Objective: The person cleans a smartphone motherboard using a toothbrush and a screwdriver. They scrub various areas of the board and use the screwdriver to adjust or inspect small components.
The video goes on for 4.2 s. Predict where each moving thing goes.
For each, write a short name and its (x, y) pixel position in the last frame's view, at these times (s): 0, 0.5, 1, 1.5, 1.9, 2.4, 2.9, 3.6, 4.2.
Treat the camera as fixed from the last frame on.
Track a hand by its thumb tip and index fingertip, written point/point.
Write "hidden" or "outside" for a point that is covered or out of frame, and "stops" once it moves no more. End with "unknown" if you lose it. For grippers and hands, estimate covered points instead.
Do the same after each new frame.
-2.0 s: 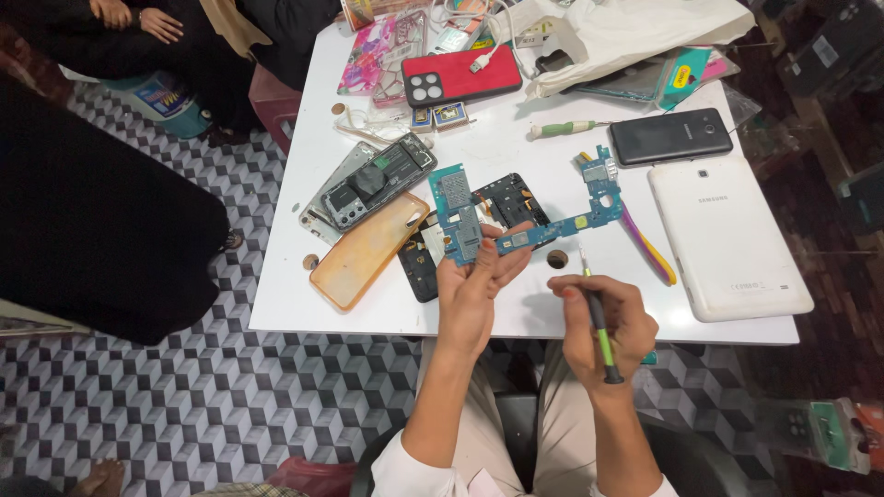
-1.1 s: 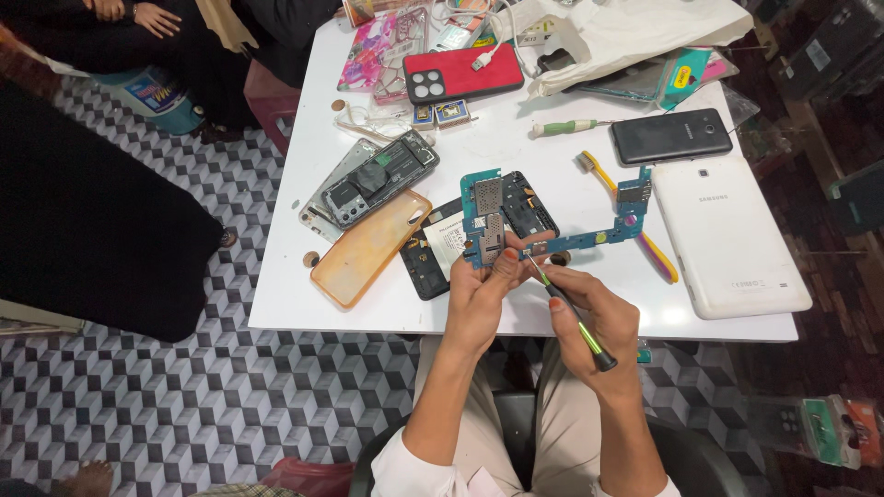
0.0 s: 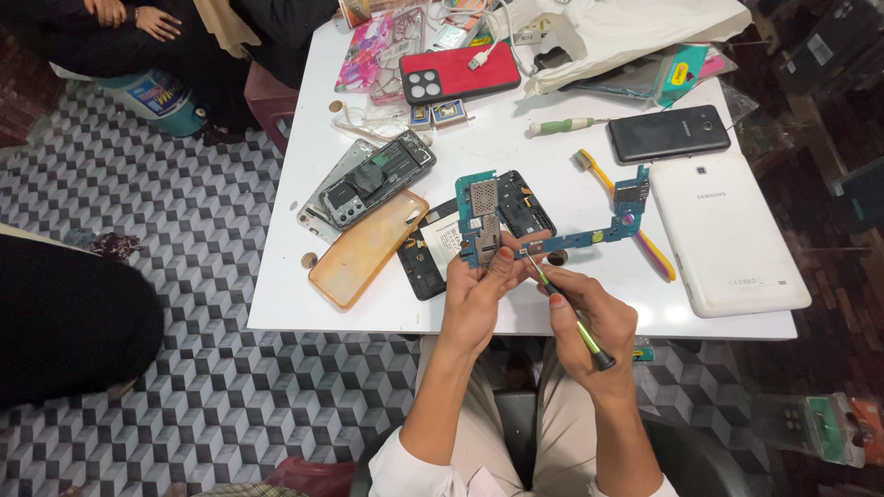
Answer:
blue U-shaped motherboard: (554, 243) (554, 243) (538, 243) (462, 247) (359, 266) (375, 282) (484, 243) (478, 235) (471, 234)
green and black screwdriver: (570, 313) (569, 313) (588, 323) (693, 292) (606, 221) (589, 231) stops
yellow and purple toothbrush: (627, 218) (627, 218) (627, 218) (627, 218) (627, 218) (627, 218) (604, 199) (491, 297) (497, 294)
left hand: (503, 247)/(517, 244) (505, 249)/(519, 246) (496, 244)/(508, 243) (433, 264)/(420, 250) (324, 284)/(316, 272) (334, 284)/(335, 266) (433, 238)/(445, 217) (404, 228)/(435, 197) (399, 224)/(429, 195)
right hand: (556, 296)/(550, 272) (554, 297)/(549, 271) (582, 304)/(566, 277) (634, 283)/(634, 271) (589, 252)/(616, 253) (588, 255)/(618, 250) (626, 242)/(635, 213) (517, 330)/(514, 303) (508, 333)/(508, 309)

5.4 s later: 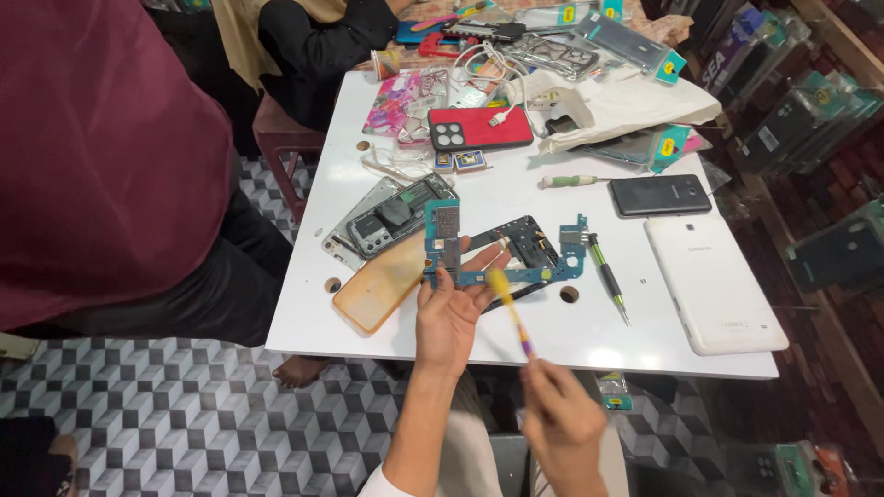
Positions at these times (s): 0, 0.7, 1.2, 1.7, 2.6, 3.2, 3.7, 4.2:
yellow and purple toothbrush: (524, 340) (542, 328) (508, 333) (502, 344) (526, 324) (536, 332) (505, 337) (539, 348)
right hand: (533, 384)/(529, 361) (568, 362)/(563, 334) (521, 369)/(520, 347) (524, 382)/(516, 354) (537, 338)/(541, 315) (545, 349)/(554, 334) (510, 364)/(517, 343) (539, 367)/(547, 347)

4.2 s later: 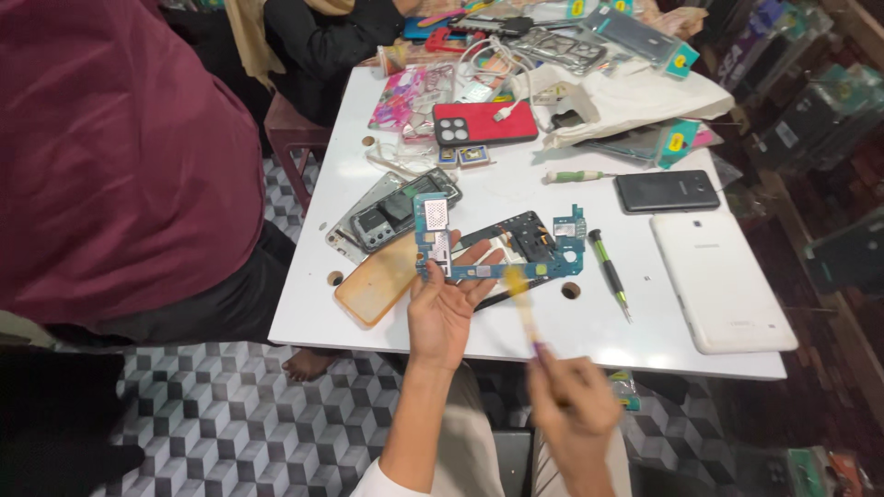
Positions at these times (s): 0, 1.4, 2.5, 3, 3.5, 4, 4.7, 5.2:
blue U-shaped motherboard: (499, 271) (515, 285) (531, 268) (537, 270) (535, 255) (539, 251) (548, 248) (551, 245)
yellow and purple toothbrush: (536, 345) (617, 273) (683, 266) (673, 268) (677, 271) (685, 273) (696, 277) (696, 277)
left hand: (428, 259)/(456, 234) (441, 262)/(472, 242) (426, 278)/(459, 243) (469, 308)/(476, 238) (480, 280)/(467, 235) (454, 268)/(475, 260) (475, 273)/(466, 258) (471, 273)/(469, 258)
right hand: (535, 364)/(543, 344) (612, 298)/(614, 271) (645, 281)/(620, 264) (613, 298)/(610, 253) (635, 279)/(620, 284) (640, 276)/(619, 278) (645, 275)/(627, 271) (646, 277)/(626, 273)

